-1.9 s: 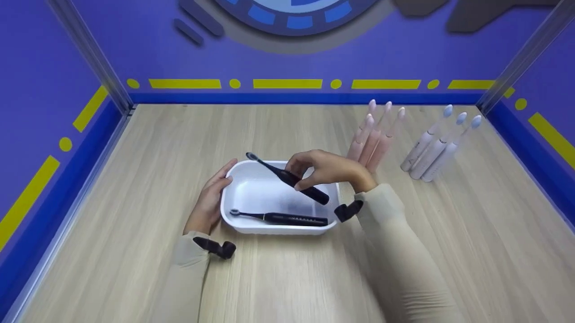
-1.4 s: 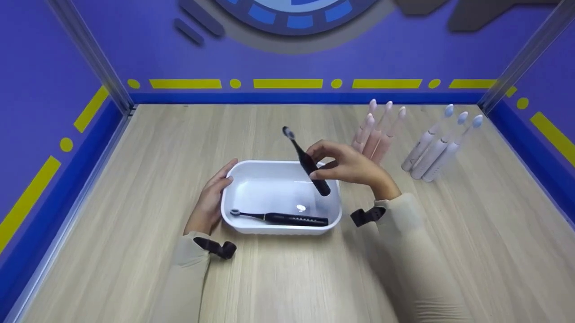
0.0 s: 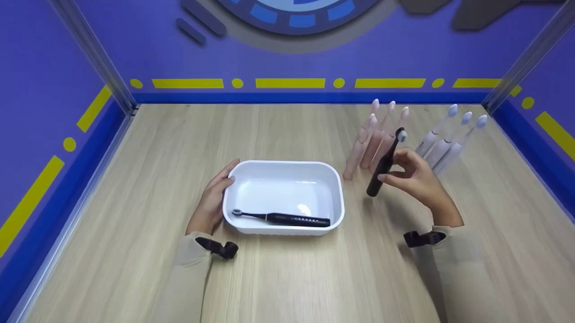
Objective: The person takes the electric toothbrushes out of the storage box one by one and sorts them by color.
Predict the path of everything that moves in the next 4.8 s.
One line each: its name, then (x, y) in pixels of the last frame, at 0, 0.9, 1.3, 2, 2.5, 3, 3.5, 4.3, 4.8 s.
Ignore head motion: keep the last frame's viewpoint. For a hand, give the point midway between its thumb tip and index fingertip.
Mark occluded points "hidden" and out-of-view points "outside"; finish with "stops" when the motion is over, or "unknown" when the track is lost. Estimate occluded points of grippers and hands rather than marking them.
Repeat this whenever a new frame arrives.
black electric toothbrush: (385, 165) (403, 173) (408, 178) stops
right hand: (386, 173) (404, 180) (408, 183) (408, 186) (406, 185) (418, 183) (427, 198) (402, 207) (374, 206)

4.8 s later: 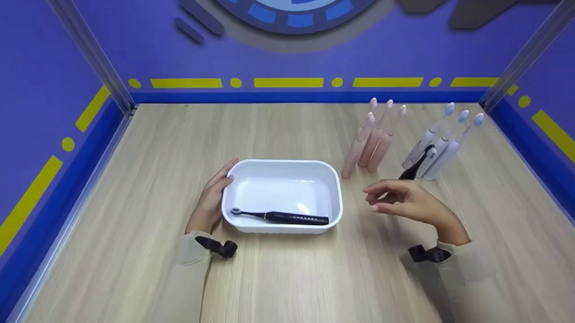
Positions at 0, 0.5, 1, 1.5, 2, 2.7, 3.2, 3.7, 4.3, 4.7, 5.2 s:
right hand: (372, 204) (339, 195) (307, 195) (284, 198) (279, 206) (279, 218) (280, 222) (281, 222) (281, 221) (283, 217) (286, 213)

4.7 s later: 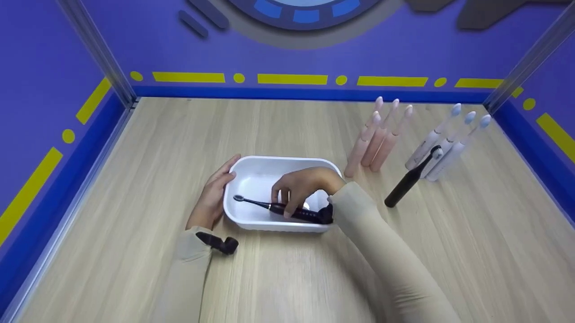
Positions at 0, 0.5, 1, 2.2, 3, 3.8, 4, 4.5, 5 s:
black electric toothbrush: (283, 209) (286, 205) (288, 198) (303, 176) (327, 170) (354, 166) (359, 165) (369, 168) (386, 177)
right hand: (285, 214) (288, 211) (289, 204) (303, 179) (330, 175) (358, 172) (363, 170) (373, 175) (389, 184)

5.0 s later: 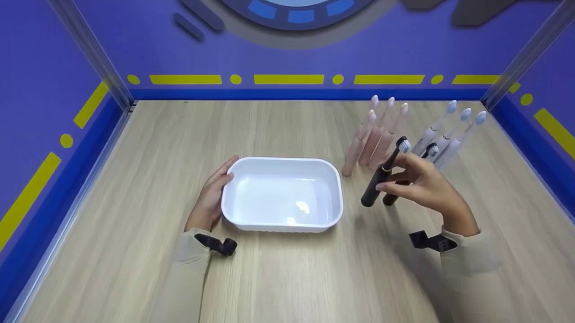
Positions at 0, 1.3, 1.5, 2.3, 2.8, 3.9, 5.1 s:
black electric toothbrush: (382, 176) (422, 192) (424, 191) (425, 182) stops
right hand: (386, 182) (423, 197) (427, 196) (426, 183) (424, 182) (421, 182) (433, 187)

